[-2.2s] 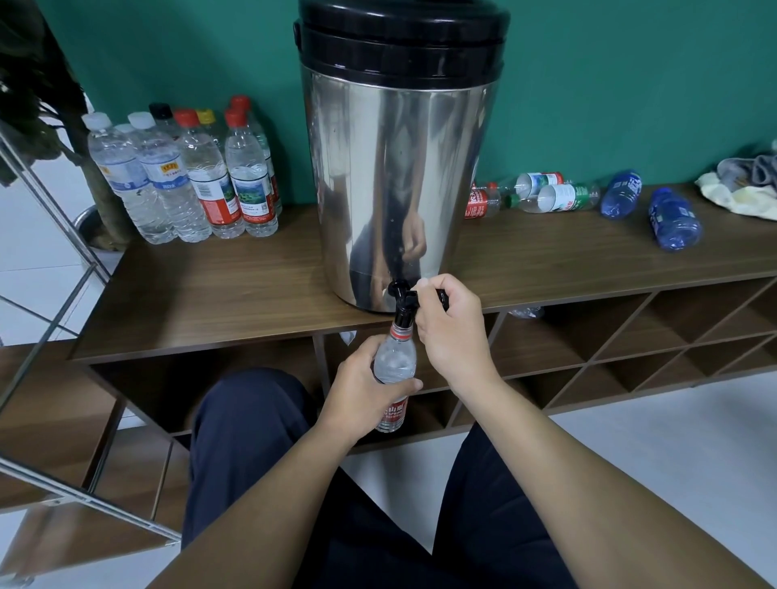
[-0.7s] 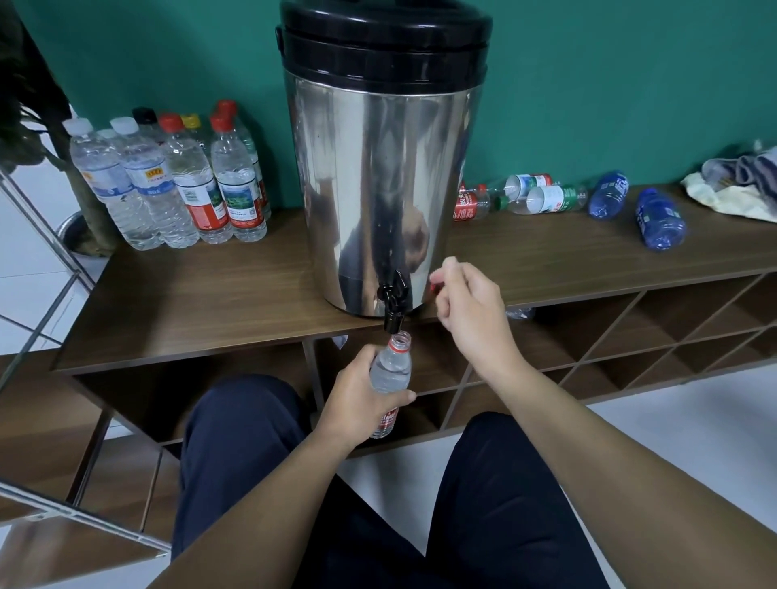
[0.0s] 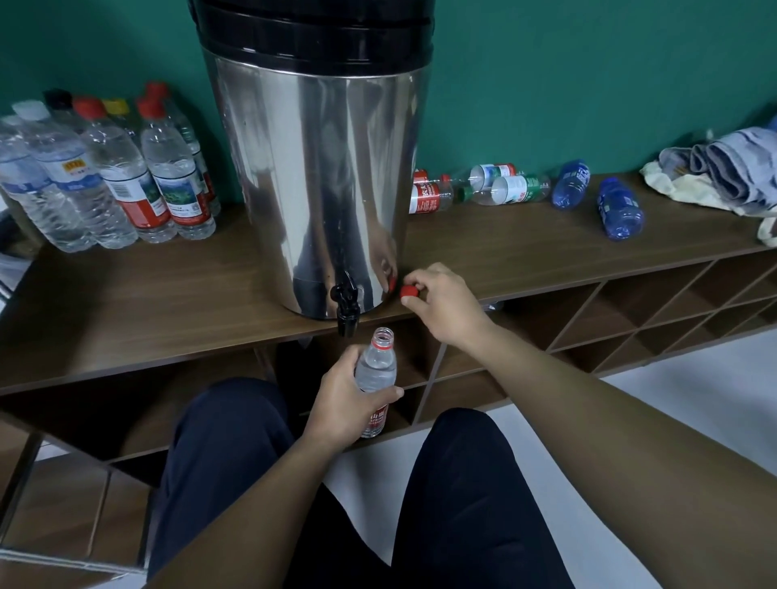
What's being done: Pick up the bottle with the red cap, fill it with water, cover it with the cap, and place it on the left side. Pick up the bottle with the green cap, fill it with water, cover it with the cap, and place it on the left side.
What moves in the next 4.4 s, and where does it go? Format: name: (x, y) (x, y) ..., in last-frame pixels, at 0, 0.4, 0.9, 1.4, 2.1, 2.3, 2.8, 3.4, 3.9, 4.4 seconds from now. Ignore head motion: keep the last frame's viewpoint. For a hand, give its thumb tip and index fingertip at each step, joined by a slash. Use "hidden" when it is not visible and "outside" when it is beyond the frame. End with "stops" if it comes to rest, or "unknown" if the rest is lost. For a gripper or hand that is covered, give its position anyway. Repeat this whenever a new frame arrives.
clear bottle with red and white label: (375, 381) (381, 385) (366, 385) (276, 344) (189, 310) (176, 299) (131, 256) (113, 254) stops
red bottle cap: (409, 291) (404, 321) (380, 327) (250, 267) (123, 221) (99, 210) (60, 171) (52, 170) stops
left hand: (401, 392)/(383, 360) (410, 401)/(393, 361) (397, 403)/(383, 347) (298, 359)/(277, 294) (196, 311)/(162, 247) (177, 292)/(144, 235) (141, 243)/(88, 206) (95, 219)/(17, 175) (196, 235)/(200, 231) (521, 204)/(539, 196)
right hand: (405, 298)/(407, 282) (404, 324)/(401, 322) (391, 329)/(360, 320) (238, 286)/(237, 257) (99, 235)/(111, 207) (87, 218)/(83, 208) (39, 178)/(64, 173) (69, 178)/(83, 177) (280, 229)/(257, 244) (537, 246)/(526, 237)

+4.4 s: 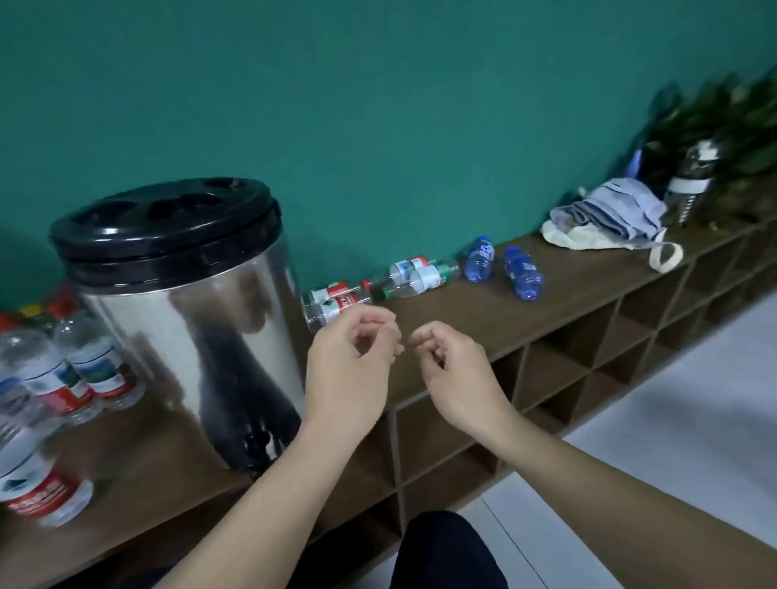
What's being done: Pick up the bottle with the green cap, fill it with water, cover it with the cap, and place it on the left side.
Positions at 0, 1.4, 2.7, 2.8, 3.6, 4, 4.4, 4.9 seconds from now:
clear bottle with green and white label: (424, 279) (423, 280) (331, 354) (320, 374) (278, 450) (270, 483) (278, 529) (309, 543)
green bottle cap: (387, 291) (389, 294) (298, 270) (308, 280) (271, 342) (265, 392) (276, 431) (332, 407)
left hand: (385, 329)/(395, 321) (400, 298)/(391, 284) (357, 331)/(316, 290) (355, 350)/(309, 297) (331, 439)/(296, 375) (321, 482)/(285, 415) (331, 528)/(295, 459) (338, 548)/(319, 500)
right hand: (424, 351)/(410, 346) (433, 278)/(447, 257) (349, 282)/(343, 262) (311, 285)/(314, 272) (253, 323)/(285, 332) (233, 373)/(300, 380) (289, 434)/(275, 424) (328, 413)/(336, 405)

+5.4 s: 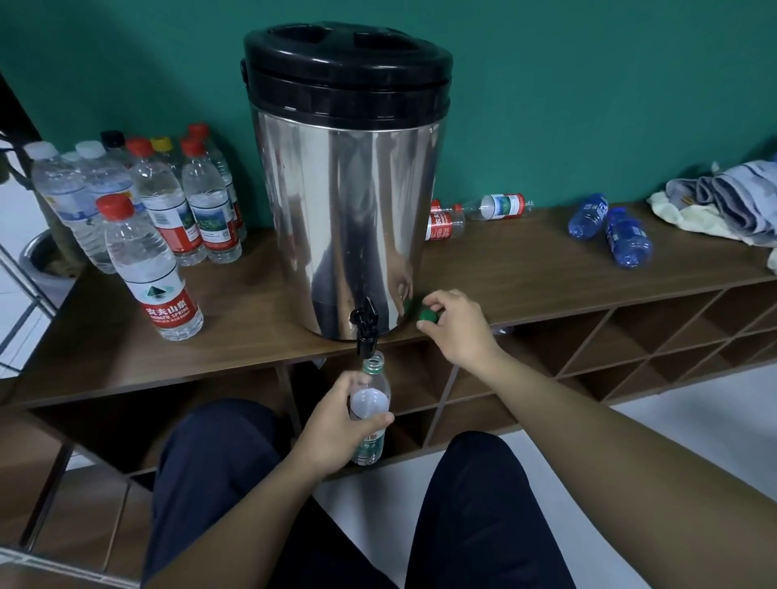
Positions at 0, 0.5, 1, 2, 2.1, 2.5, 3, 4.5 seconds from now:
clear bottle with green and white label: (369, 409) (363, 402) (361, 402) (356, 394) (355, 392) (354, 393) (355, 393) (358, 398)
left hand: (391, 417)/(373, 386) (386, 408)/(366, 379) (385, 406)/(366, 373) (382, 401)/(362, 365) (381, 401)/(361, 365) (380, 401)/(359, 369) stops
right hand: (419, 325)/(424, 305) (386, 281)/(382, 312) (375, 291)/(370, 309) (385, 316)/(378, 330) stops

